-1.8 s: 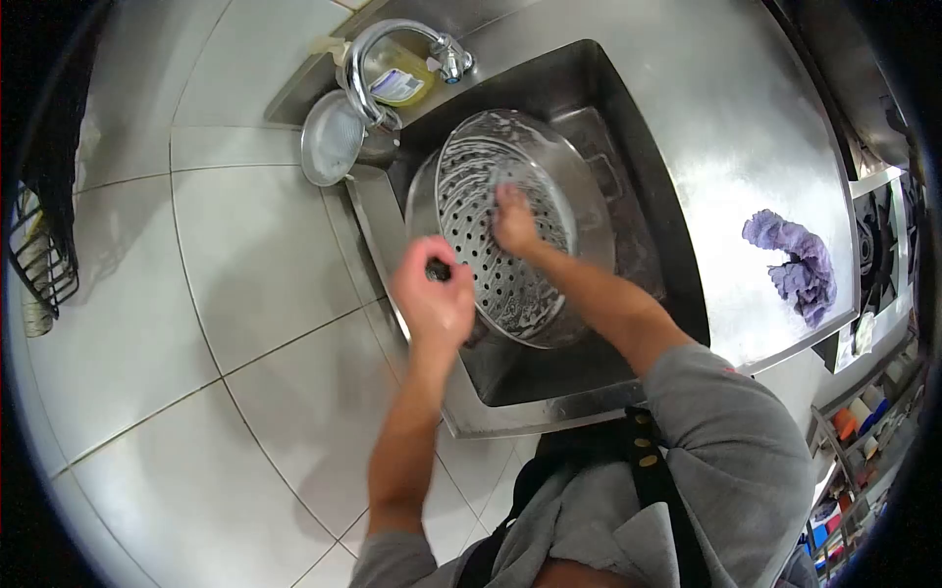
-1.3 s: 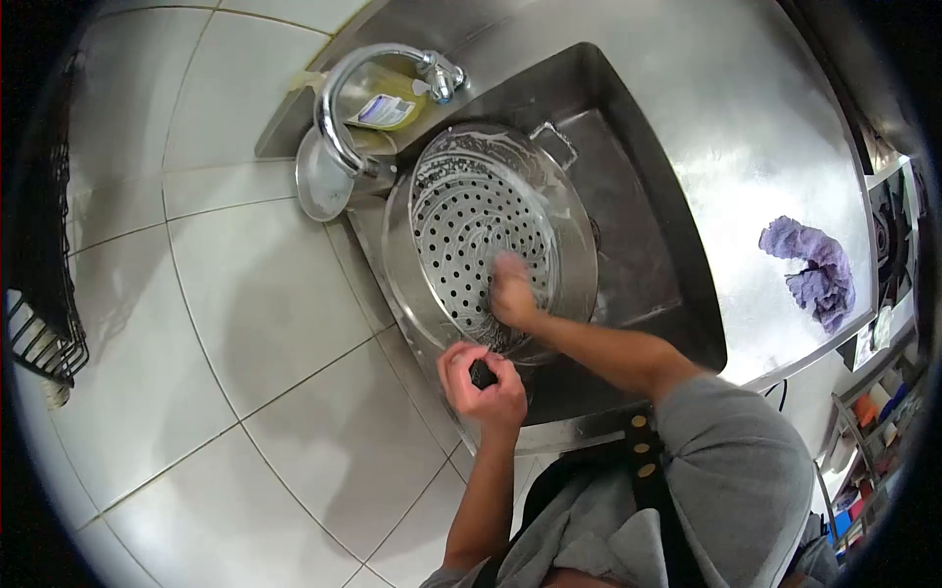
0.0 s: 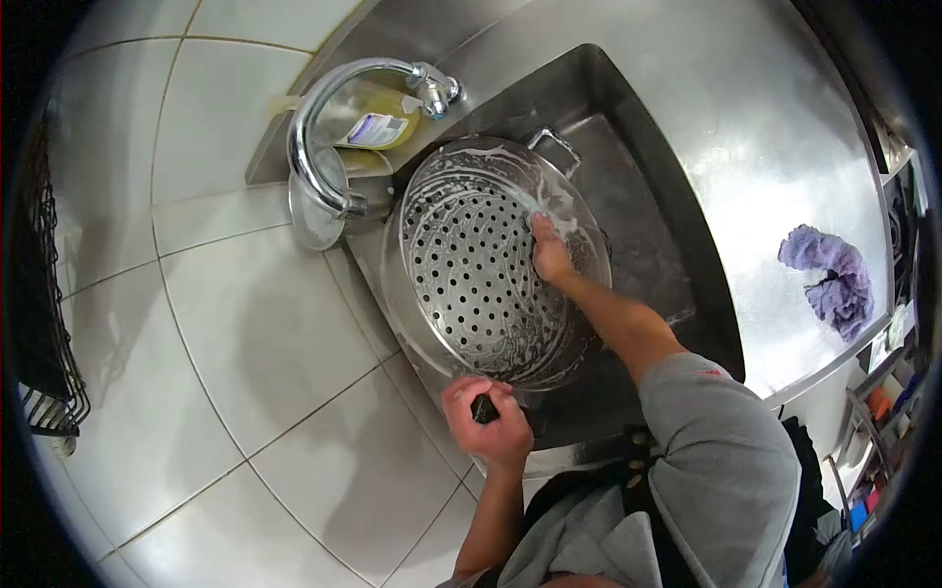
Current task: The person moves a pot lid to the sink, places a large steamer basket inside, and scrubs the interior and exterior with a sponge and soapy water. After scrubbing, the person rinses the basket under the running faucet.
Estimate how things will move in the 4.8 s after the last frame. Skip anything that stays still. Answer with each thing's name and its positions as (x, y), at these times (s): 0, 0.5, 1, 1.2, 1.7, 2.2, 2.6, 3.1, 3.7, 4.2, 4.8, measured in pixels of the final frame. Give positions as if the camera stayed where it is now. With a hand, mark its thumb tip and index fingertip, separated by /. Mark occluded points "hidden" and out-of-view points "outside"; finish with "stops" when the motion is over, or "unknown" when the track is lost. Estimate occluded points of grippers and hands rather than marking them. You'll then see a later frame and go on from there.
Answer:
perforated steel steamer basket: (495, 265) (491, 267) (485, 276) (483, 287) (520, 307) (543, 301) (538, 306) (542, 309) (539, 308) (532, 318) (511, 330)
gray scouring sponge: (537, 222) (521, 214) (536, 305) (513, 270) (473, 248) (500, 368) (491, 277) (477, 309) (453, 302) (541, 280) (546, 231)
left hand: (491, 391)/(488, 384) (487, 389)/(484, 383) (490, 386)/(484, 380) (477, 383)/(466, 379) (426, 259)/(406, 226) (432, 253)/(406, 218) (433, 253)/(409, 220) (434, 256)/(419, 227) (433, 258)/(423, 227) (436, 266)/(432, 248) (434, 275)/(431, 256)
right hand: (541, 252)/(533, 226) (526, 241)/(526, 219) (532, 303)/(549, 281) (521, 280)/(525, 248) (488, 286)/(477, 260) (512, 357)/(481, 344) (511, 374)/(475, 363) (493, 302)/(477, 274) (457, 292)/(442, 266) (527, 287)/(524, 257) (552, 265)/(553, 236)

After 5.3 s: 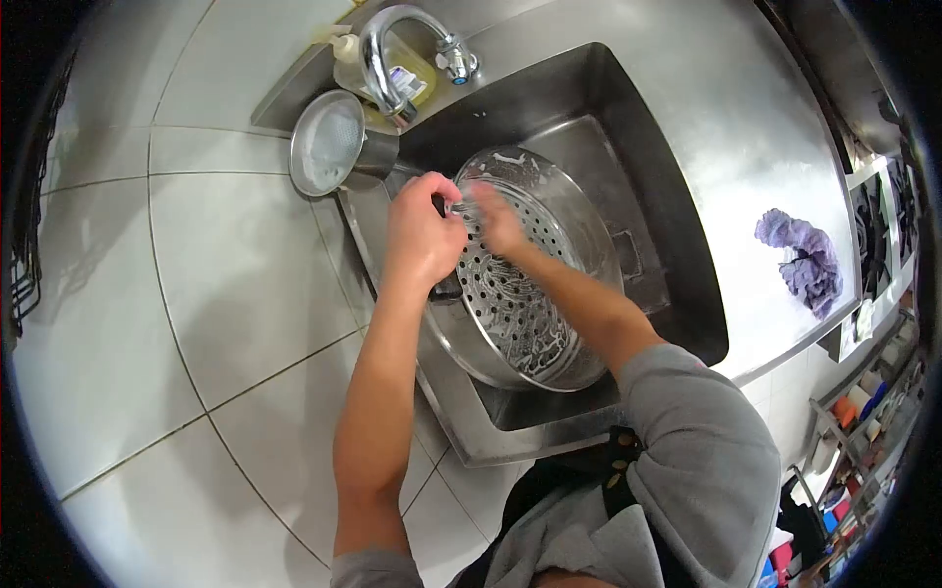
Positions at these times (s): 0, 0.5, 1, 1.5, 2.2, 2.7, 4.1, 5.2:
perforated steel steamer basket: (525, 272) (520, 273) (522, 282) (517, 287) (529, 279) (523, 276) (504, 312) (494, 311)
gray scouring sponge: (473, 198) (476, 307) (523, 231) (506, 232) (513, 246) (517, 283) (592, 219) (603, 220)
left hand: (448, 213)/(449, 197) (449, 228)/(453, 211) (451, 236)/(455, 218) (450, 231)/(455, 214) (452, 225)/(450, 213) (450, 221)/(449, 211) (450, 213)/(441, 201) (466, 219)/(455, 204)
right hand: (489, 223)/(485, 193) (475, 302)/(464, 280) (513, 266)/(506, 248) (495, 287)/(477, 265) (518, 284)/(500, 259) (528, 305)/(514, 282) (600, 226)/(584, 211) (607, 221)/(586, 209)

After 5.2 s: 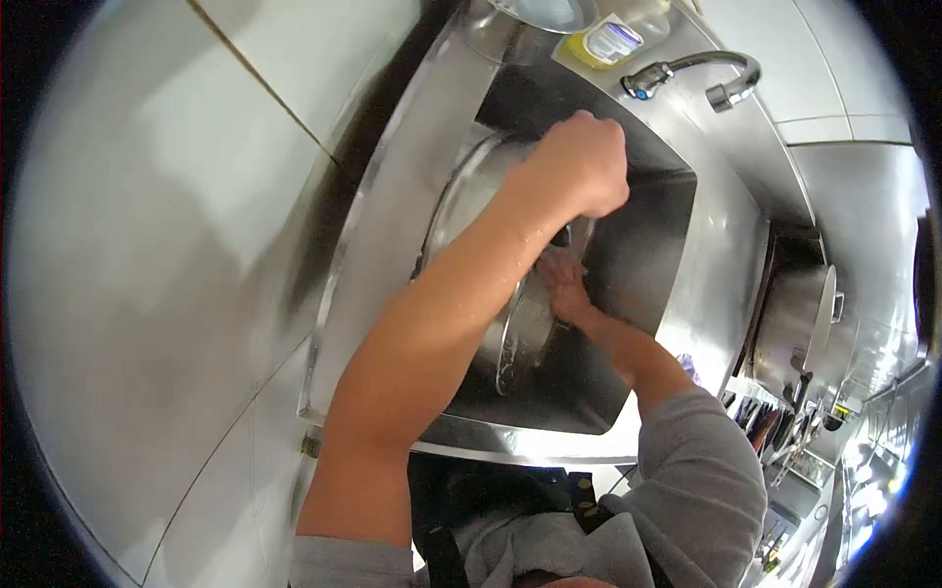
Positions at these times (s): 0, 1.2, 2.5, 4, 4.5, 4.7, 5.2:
perforated steel steamer basket: (518, 265) (513, 273) (517, 291) (509, 279) (528, 275) (539, 276) (530, 278)
gray scouring sponge: (553, 265) (531, 303) (509, 360) (570, 254) (574, 208) (575, 190) hidden
left hand: (605, 177)/(595, 156) (600, 174)/(596, 159) (588, 191)/(600, 173) (589, 192)/(595, 176) stops
right hand: (557, 268)/(548, 245) (556, 280)/(544, 262) (513, 353)/(499, 339) (549, 270)/(540, 253) (562, 230)/(554, 206) (561, 242)/(551, 221) (545, 262)/(534, 241)

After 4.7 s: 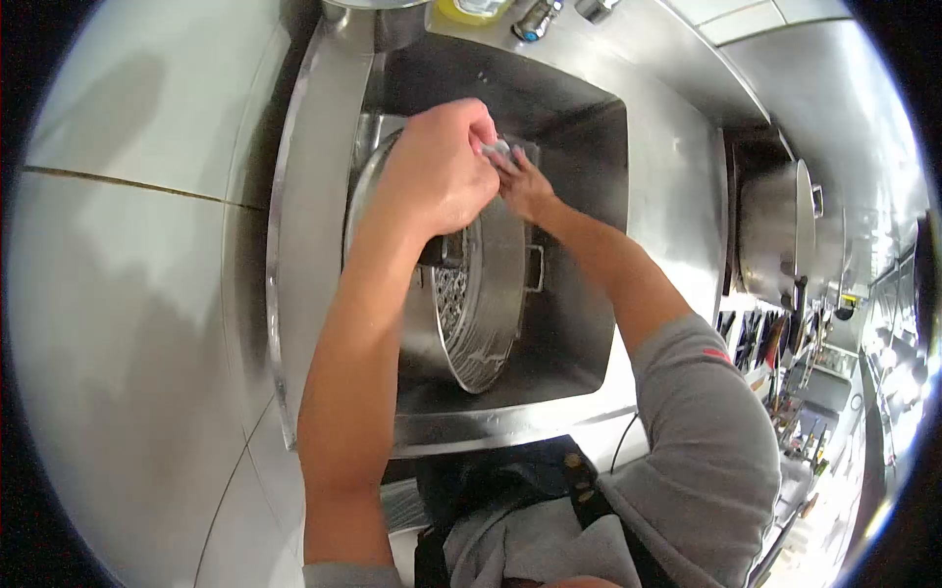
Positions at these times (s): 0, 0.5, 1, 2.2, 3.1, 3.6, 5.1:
perforated steel steamer basket: (449, 262) (439, 266) (435, 273) (535, 264) (531, 254) (541, 253) (543, 250)
gray scouring sponge: (502, 153) hidden hidden (495, 146) (473, 98) (464, 113) (515, 185)
left hand: (478, 150)/(485, 145) (476, 153)/(483, 143) (473, 156)/(483, 149) (470, 159)/(460, 159) (465, 139)/(470, 105) (470, 141)/(485, 104) (479, 138)/(502, 107)
right hand: (502, 209)/(486, 191) (492, 233)/(475, 216) (500, 255)/(487, 239) (512, 125)/(496, 126) (463, 131)/(459, 106) (454, 153)/(464, 123) (502, 162)/(503, 152)

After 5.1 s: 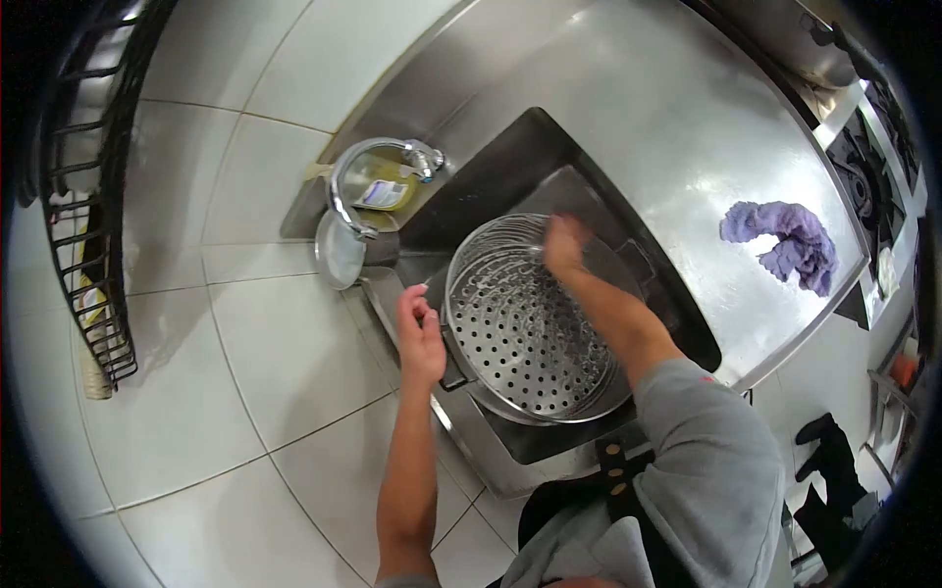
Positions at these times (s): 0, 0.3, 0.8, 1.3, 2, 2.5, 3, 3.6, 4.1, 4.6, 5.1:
perforated steel steamer basket: (539, 319) (541, 318) (541, 319) (542, 321) (531, 326) (523, 330) (524, 337) stops
gray scouring sponge: (562, 228) (574, 235) (601, 242) (434, 254) (566, 231) (447, 280) (443, 259) (461, 329) (457, 318) (443, 272) (470, 334)
right hand: (536, 226)/(532, 216) (556, 225)/(552, 219) (565, 241)/(573, 223) (465, 253)/(447, 239) (565, 233)/(561, 218) (466, 302)/(442, 279) (438, 267)/(445, 255) (454, 344)/(445, 329) (463, 361)/(464, 352) (442, 288)/(440, 278) (466, 362)/(463, 353)

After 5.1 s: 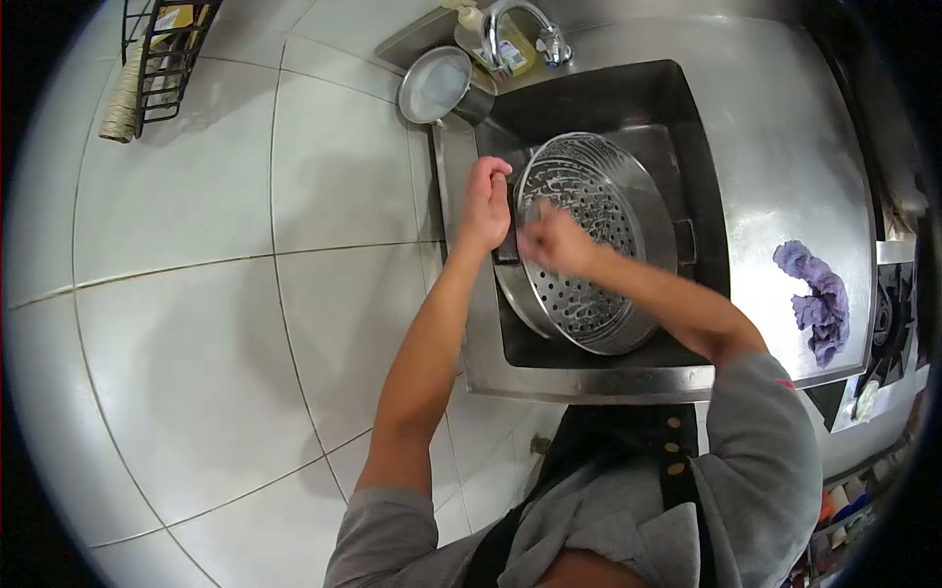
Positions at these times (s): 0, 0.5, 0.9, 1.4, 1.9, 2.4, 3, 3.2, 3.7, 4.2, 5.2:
perforated steel steamer basket: (589, 244) (585, 240) (572, 250) (570, 253) (571, 248) (570, 251) (582, 242) (593, 247) (587, 238) (574, 236) (577, 232)
gray scouring sponge: (536, 213) (538, 285) (530, 267) (520, 267) (541, 284) (552, 311) (553, 320) (584, 331) (670, 292) (649, 302) (616, 314)
left hand: (498, 173)/(504, 168) (502, 165)/(505, 159) (519, 171)/(507, 166) (518, 164)/(509, 164) (516, 161)/(510, 163) (519, 159)/(512, 160) (517, 148)/(514, 152) (507, 181)/(506, 146) (516, 173)/(509, 139) (516, 167)/(511, 136) (526, 145)/(521, 120)
right hand: (520, 238)/(520, 228) (529, 280)/(523, 266) (534, 305)/(527, 299) (531, 291)/(528, 286) (538, 261)/(532, 247) (536, 313)/(551, 278) (554, 331)/(558, 292) (582, 346)/(582, 311) (646, 281)/(670, 264) (636, 299)/(640, 303) (613, 328)/(614, 302)

